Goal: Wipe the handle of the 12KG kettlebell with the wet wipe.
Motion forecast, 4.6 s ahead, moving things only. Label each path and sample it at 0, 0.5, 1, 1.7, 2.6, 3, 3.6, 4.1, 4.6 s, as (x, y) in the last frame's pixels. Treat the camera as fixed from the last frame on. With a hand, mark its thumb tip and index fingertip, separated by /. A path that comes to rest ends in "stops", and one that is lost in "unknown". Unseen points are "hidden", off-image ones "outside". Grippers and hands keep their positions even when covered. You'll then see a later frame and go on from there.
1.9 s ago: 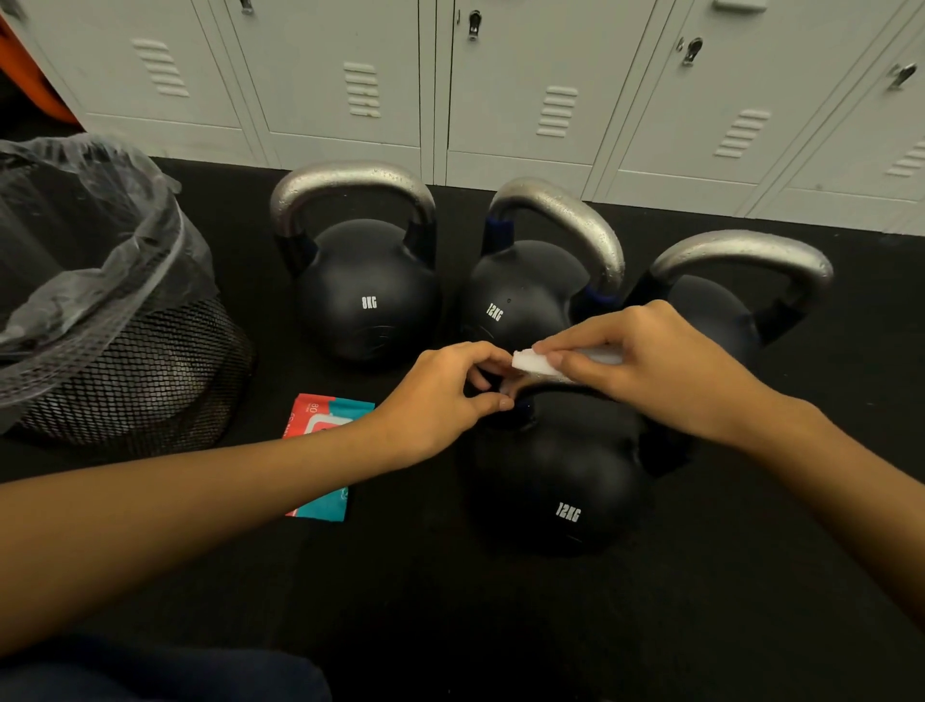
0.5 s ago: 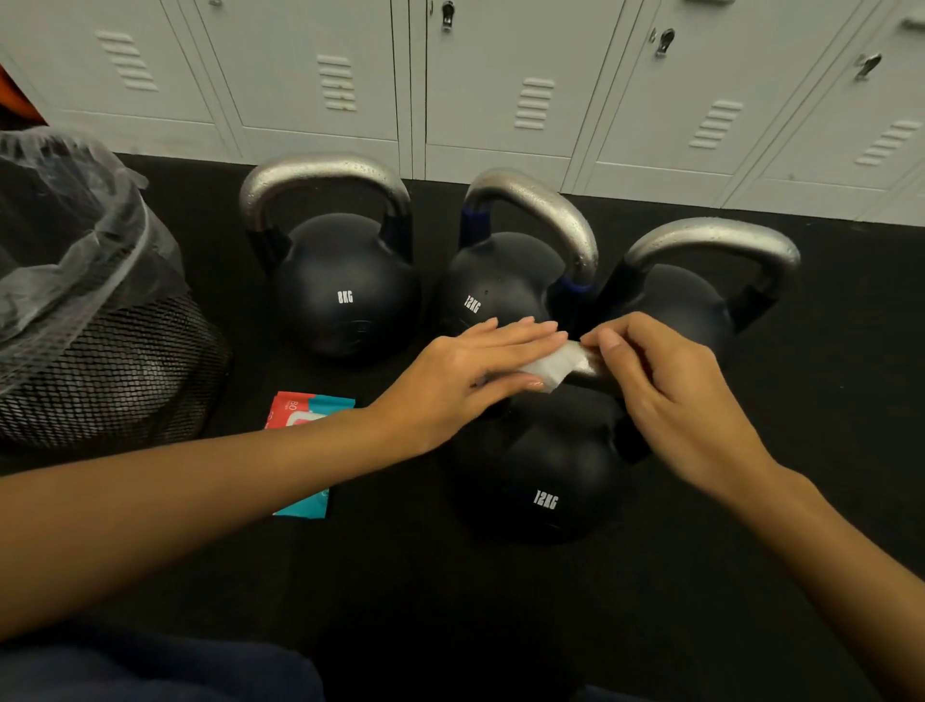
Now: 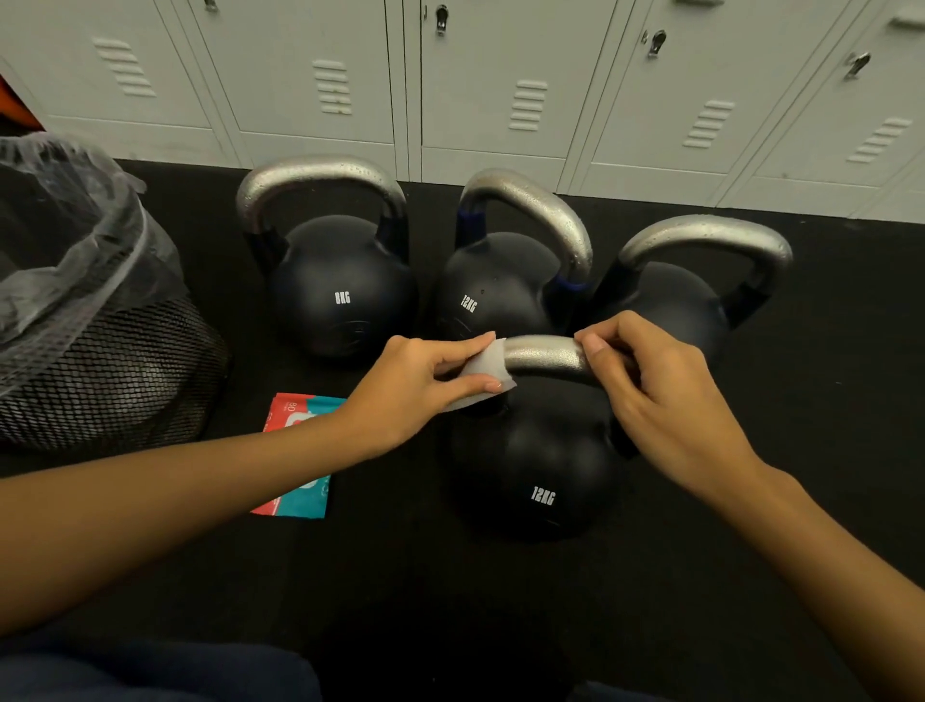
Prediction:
white wet wipe: (487, 371) (494, 366) (479, 380) (496, 350) (505, 361) (504, 366) (529, 380) (583, 366) (533, 385)
left hand: (498, 387)/(496, 326) (500, 387)/(498, 322) (477, 391)/(476, 335) (486, 351)/(512, 331) (519, 384)/(519, 329) (525, 384)/(523, 319) (518, 363)/(537, 322) (555, 370)/(572, 325) (506, 348)/(539, 325)
right hand: (586, 341)/(573, 351) (583, 346)/(571, 349) (580, 349)/(572, 347) (584, 352)/(573, 344) (602, 343)/(584, 318) (533, 368)/(531, 357) (562, 355)/(547, 325) (568, 408)/(590, 381) (510, 389)/(512, 352)

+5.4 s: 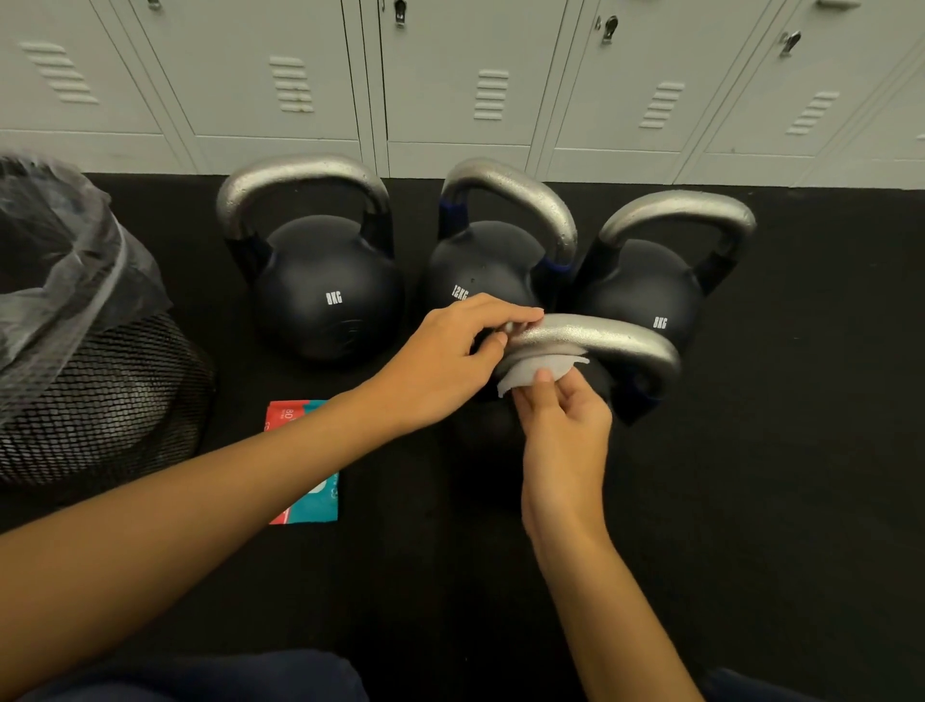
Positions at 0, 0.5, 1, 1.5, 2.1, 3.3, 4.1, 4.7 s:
white wet wipe: (538, 369) (642, 267) (564, 320) (583, 372) (584, 375) (629, 388) (633, 385) (578, 372)
left hand: (502, 335)/(540, 307) (507, 331)/(540, 306) (494, 349)/(526, 325) (489, 353)/(523, 331) (491, 356)/(522, 328) (492, 360)/(522, 317) (494, 361)/(522, 317) (471, 335)/(505, 311)
right hand: (542, 367)/(514, 366) (658, 231)/(642, 275) (530, 269)/(594, 320) (510, 295)/(518, 335) (512, 289)/(509, 343) (606, 306)/(599, 343) (600, 315)/(575, 357) (514, 260)/(575, 317)

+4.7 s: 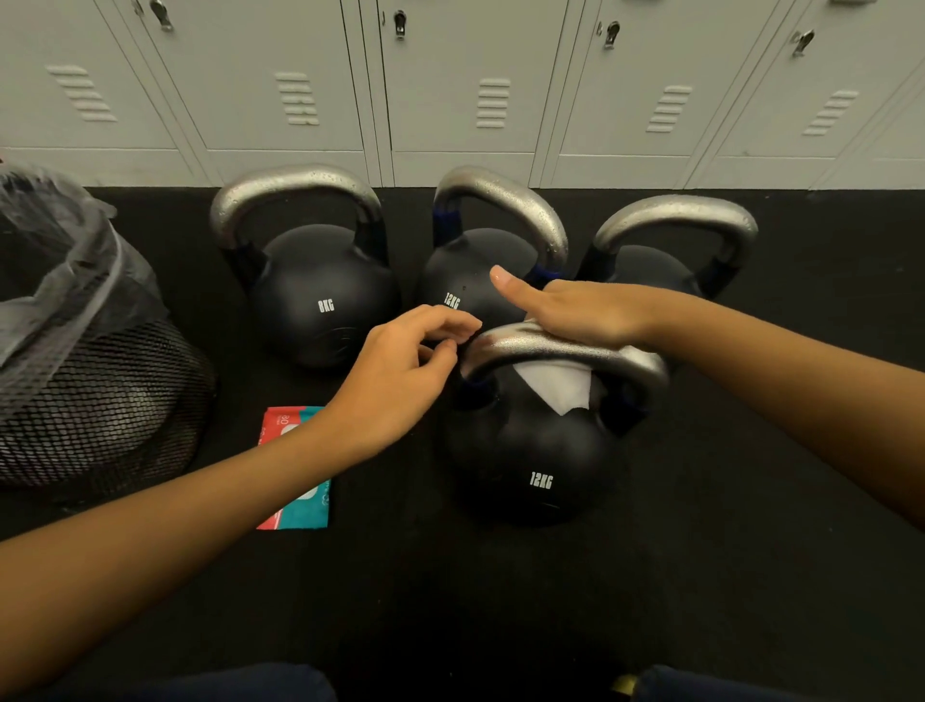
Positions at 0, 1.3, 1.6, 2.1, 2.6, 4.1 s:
white wet wipe: (555, 382) (522, 370) (513, 339) (542, 349) (476, 374) (475, 392)
left hand: (448, 343)/(482, 319) (432, 365)/(464, 354) (449, 327)/(467, 305) (528, 347)/(541, 294) (463, 389)/(457, 333) (465, 406)/(465, 374)
right hand: (490, 267)/(552, 325) (476, 313)/(524, 330) (516, 353)/(486, 322) (541, 372)/(540, 320) (562, 342)/(540, 318) (494, 412)/(481, 366)

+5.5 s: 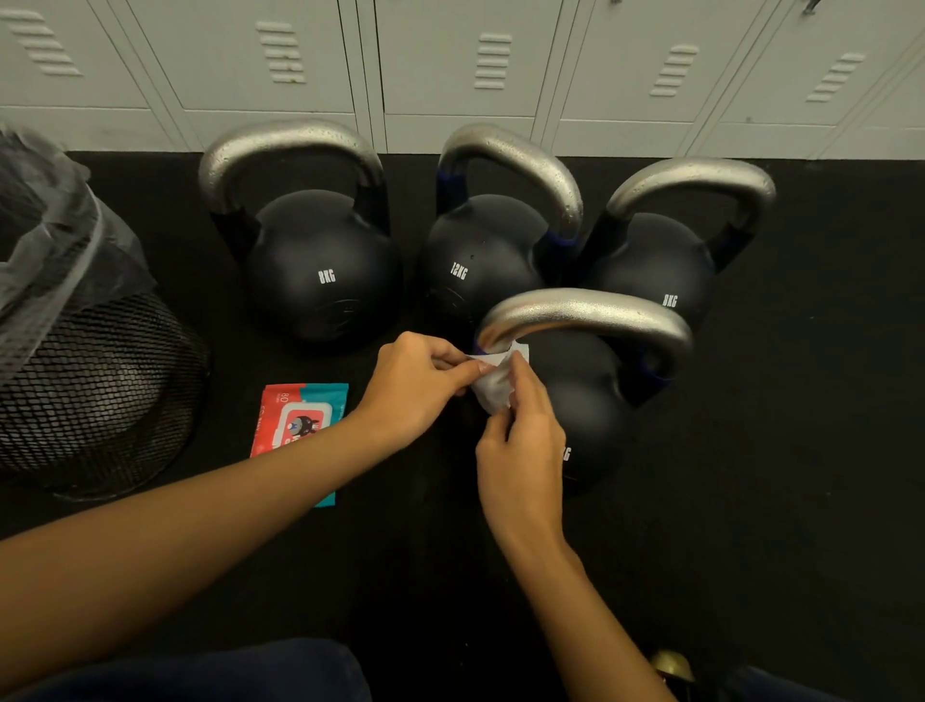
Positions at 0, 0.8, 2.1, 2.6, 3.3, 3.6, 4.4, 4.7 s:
white wet wipe: (499, 376) (502, 369) (529, 362) (488, 393) (508, 270) (519, 316) (470, 349) (487, 316)
left hand: (487, 364)/(480, 359) (469, 350)/(503, 306) (475, 351)/(505, 315) (474, 345)/(501, 309) (469, 247)/(492, 253) (495, 307)/(522, 275) (471, 375)/(503, 343) (473, 304)/(509, 317)
right hand: (498, 405)/(515, 343) (503, 373)/(500, 345) (517, 383)/(518, 327) (487, 444)/(479, 396) (514, 250)/(479, 248) (526, 332)/(487, 307) (521, 281)/(506, 288) (520, 278)/(511, 283)

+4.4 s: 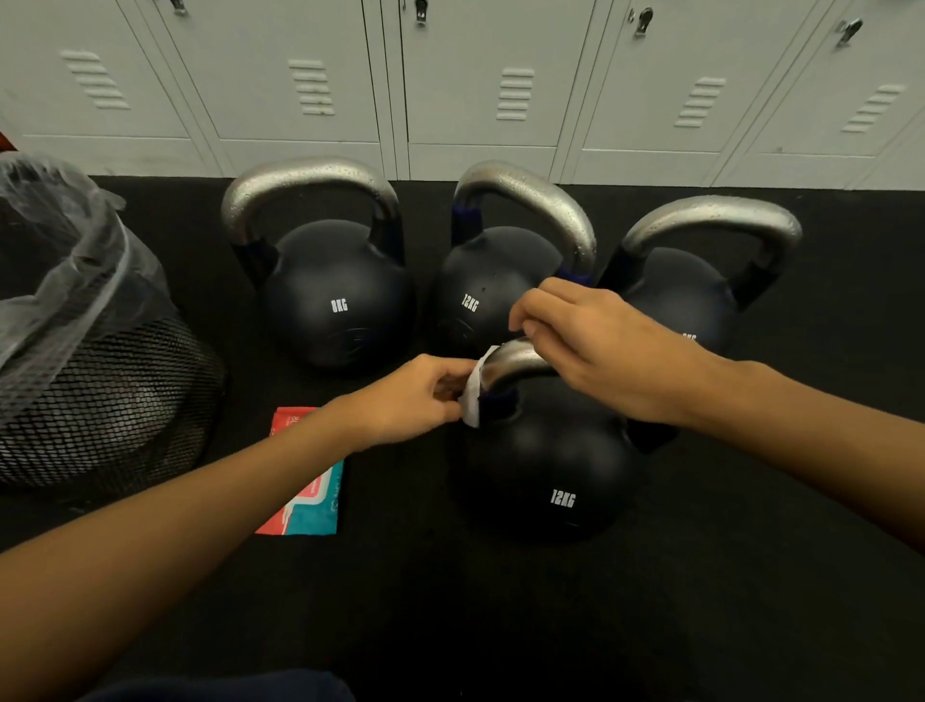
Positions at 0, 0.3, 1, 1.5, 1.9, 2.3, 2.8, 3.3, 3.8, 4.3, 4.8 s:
white wet wipe: (474, 386) (493, 355) (487, 402) (489, 394) (514, 363) (556, 356) (553, 349) (590, 384) (531, 346) (601, 364) (627, 369)
left hand: (473, 414)/(508, 382) (479, 343)/(515, 356) (468, 420)/(480, 371) (493, 412)/(499, 376) (516, 380)/(522, 320) (573, 378)/(545, 305) (507, 409)/(505, 347) (511, 404)/(502, 348) (519, 397)/(508, 350) (529, 360)/(529, 342) (545, 352)/(555, 338)
right hand: (524, 325)/(511, 329) (523, 321)/(516, 325) (524, 327)/(521, 338) (531, 298)/(514, 313) (584, 262)/(559, 273) (570, 322)/(555, 288) (561, 323)/(550, 350) (569, 312)/(591, 370) (535, 318)/(546, 361) (629, 372)/(594, 328) (659, 392)/(628, 346)

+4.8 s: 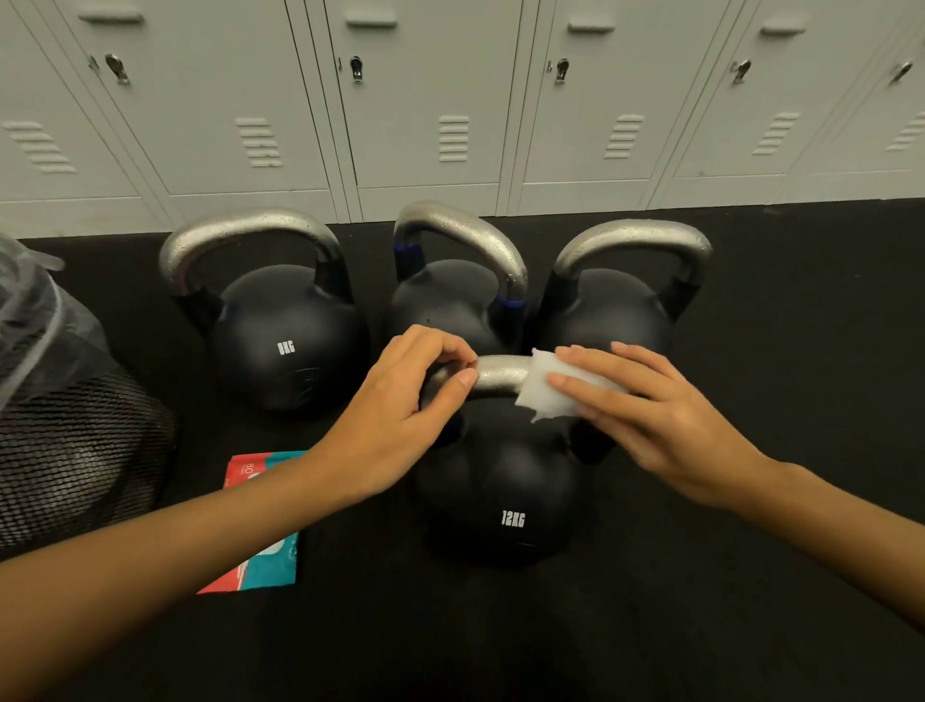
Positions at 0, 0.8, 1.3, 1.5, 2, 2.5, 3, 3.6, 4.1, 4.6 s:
white wet wipe: (552, 385) (608, 383) (574, 383) (617, 380) (582, 384) (581, 383) (583, 373) (588, 411) (579, 410) (524, 378)
left hand: (471, 375)/(480, 361) (480, 377)/(487, 361) (484, 380)/(490, 346) stops
right hand: (585, 404)/(550, 363) (625, 395)/(594, 362) (602, 400)/(580, 353) (634, 402)/(611, 364) (609, 396)/(596, 356) (608, 384)/(589, 356) (604, 357)/(572, 387) (596, 364)/(570, 410) (589, 357)/(591, 404) (547, 400)/(534, 358)

